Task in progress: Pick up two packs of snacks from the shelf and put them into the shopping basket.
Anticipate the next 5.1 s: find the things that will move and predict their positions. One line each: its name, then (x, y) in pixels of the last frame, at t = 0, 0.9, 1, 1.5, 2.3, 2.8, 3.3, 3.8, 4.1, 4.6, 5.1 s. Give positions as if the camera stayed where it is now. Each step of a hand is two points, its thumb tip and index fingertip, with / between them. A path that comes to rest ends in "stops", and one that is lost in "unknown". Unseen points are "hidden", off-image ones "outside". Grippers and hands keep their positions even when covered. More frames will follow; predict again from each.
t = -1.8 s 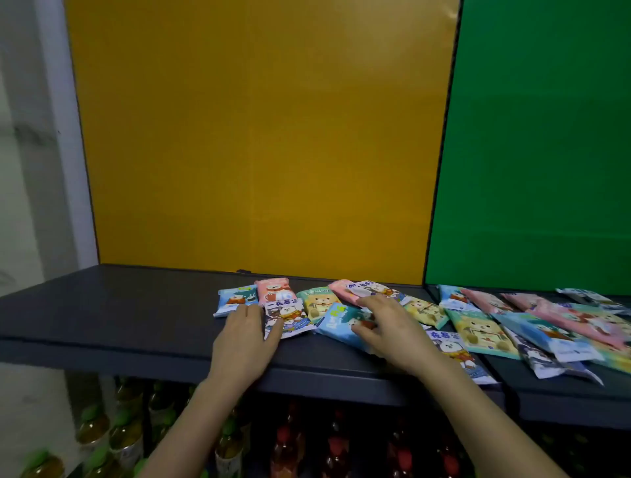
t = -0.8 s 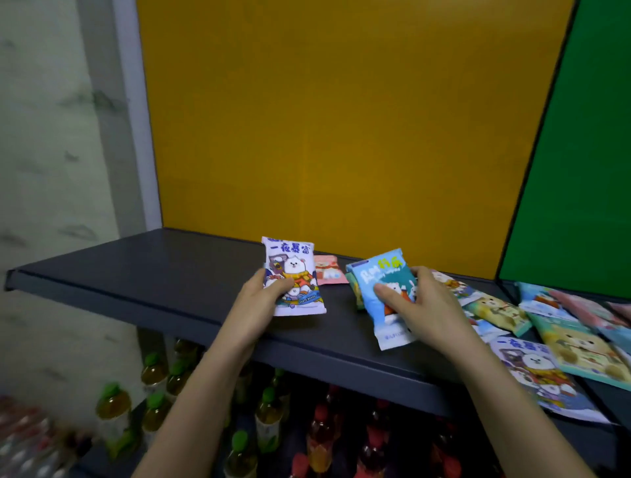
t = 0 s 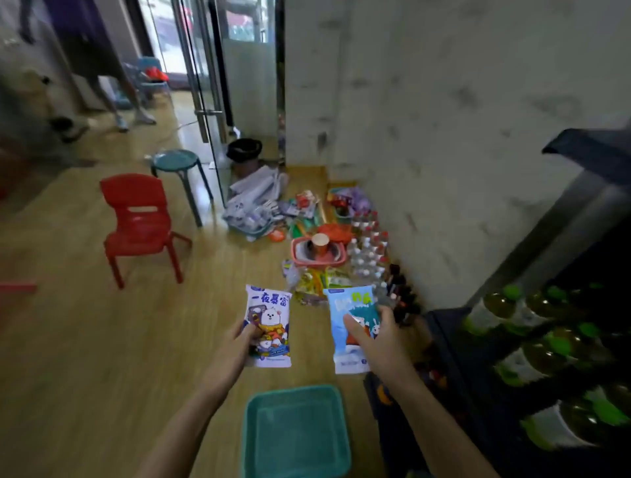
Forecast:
white and purple snack pack: (267, 326) (261, 432) stops
blue snack pack: (353, 328) (290, 431) (287, 432) (280, 428) stops
left hand: (261, 329)/(271, 331) (258, 437)/(257, 438) (260, 437)/(258, 438) (257, 435)/(257, 429) (293, 273)/(289, 273) (449, 281)/(427, 278) unknown
right hand: (345, 320)/(359, 312) (293, 430)/(296, 426) (291, 431)/(293, 428) (283, 429)/(283, 424) (395, 295)/(396, 286) outside unknown

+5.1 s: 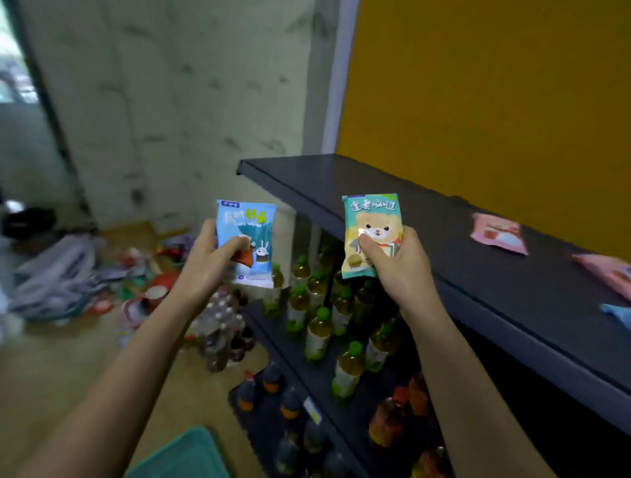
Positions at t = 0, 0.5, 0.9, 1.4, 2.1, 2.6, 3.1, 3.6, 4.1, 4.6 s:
blue snack pack: (246, 242) outside outside outside outside outside stops
green and yellow snack pack: (372, 234) (126, 387) (111, 436) outside outside outside stops
left hand: (244, 237)/(240, 231) outside outside outside outside (56, 462)/(54, 460) (46, 299)/(44, 298) (160, 289)/(160, 284) (413, 300)/(411, 290) (489, 242)/(474, 235)
right hand: (362, 230)/(379, 228) (117, 395)/(133, 386) (113, 436)/(121, 429) outside outside (152, 420)/(151, 414) (233, 317)/(237, 305) (328, 379)/(339, 358) outside outside

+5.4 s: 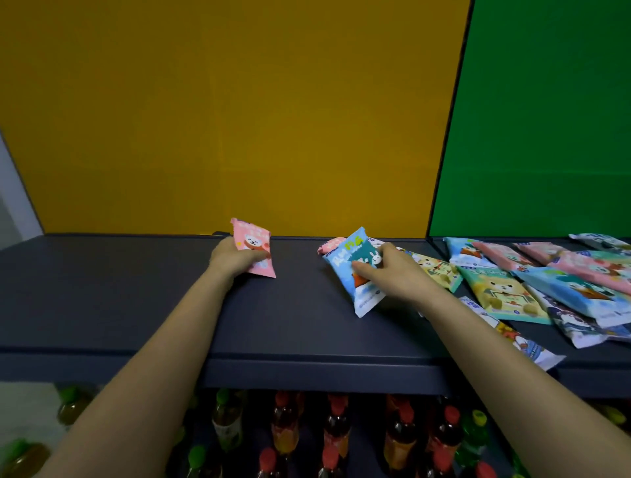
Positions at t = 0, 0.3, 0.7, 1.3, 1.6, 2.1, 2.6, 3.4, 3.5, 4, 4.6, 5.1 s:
pink snack pack: (253, 247) (178, 271) outside hidden hidden outside outside outside stops
blue snack pack: (359, 270) (308, 269) outside hidden outside outside outside outside stops
left hand: (270, 253)/(257, 247) (192, 270)/(185, 258) outside unknown
right hand: (353, 258)/(369, 259) (306, 255)/(310, 252) outside/(18, 467) unknown

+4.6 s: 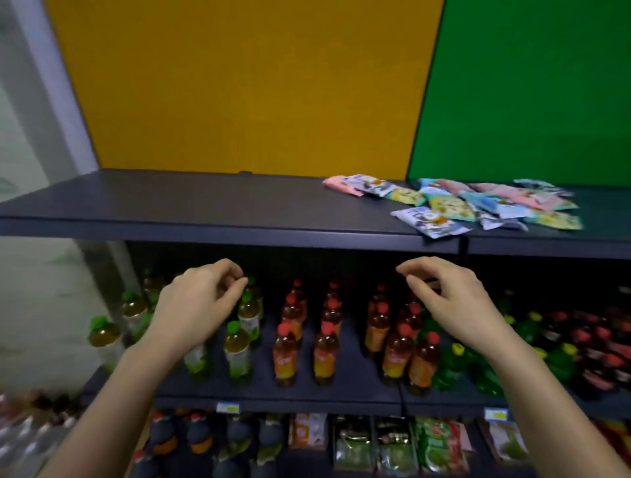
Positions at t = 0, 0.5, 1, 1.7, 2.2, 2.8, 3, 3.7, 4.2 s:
white and purple snack pack: (370, 184) (370, 184) (370, 184) (360, 169) (154, 264) outside outside outside outside
white and purple snack pack: (430, 221) (430, 221) (442, 184) (438, 179) (273, 211) outside outside outside outside
left hand: (248, 274)/(245, 270) (355, 207)/(349, 208) (373, 176)/(351, 176) (362, 165)/(349, 156) (133, 237)/(135, 237) outside outside outside outside
right hand: (405, 278)/(392, 271) (415, 217)/(438, 222) (437, 179)/(442, 186) (434, 174)/(438, 179) (267, 203)/(269, 204) outside outside outside outside

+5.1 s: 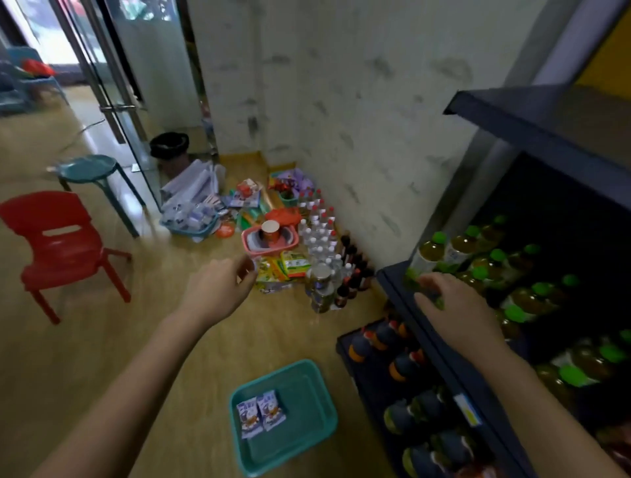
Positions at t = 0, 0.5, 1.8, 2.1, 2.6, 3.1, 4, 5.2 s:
pink snack pack: hidden hidden outside outside outside outside (197, 378) (248, 411)
green and yellow snack pack: hidden hidden hidden hidden hidden hidden (285, 352) (268, 407)
left hand: (257, 265)/(252, 266) (502, 315)/(490, 312) outside outside outside outside (203, 380)/(199, 366) (245, 416)/(243, 415)
right hand: (416, 286)/(415, 274) outside unknown

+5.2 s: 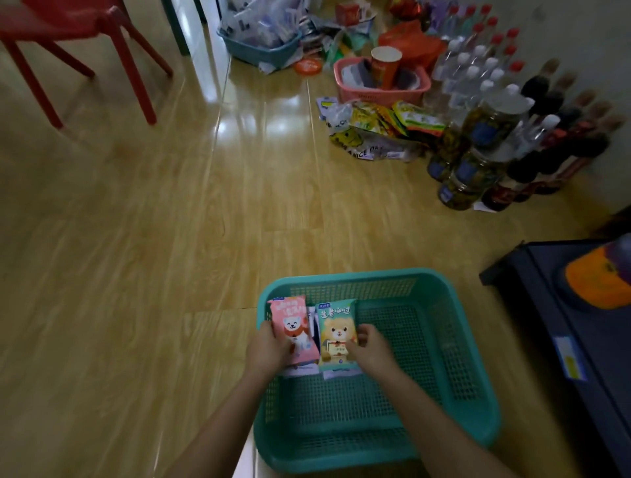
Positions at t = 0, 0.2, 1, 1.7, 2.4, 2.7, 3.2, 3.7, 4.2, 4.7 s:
left hand: (287, 337)/(282, 333) (283, 315)/(280, 311) unknown
right hand: (345, 341)/(354, 329) (371, 319)/(377, 298) unknown

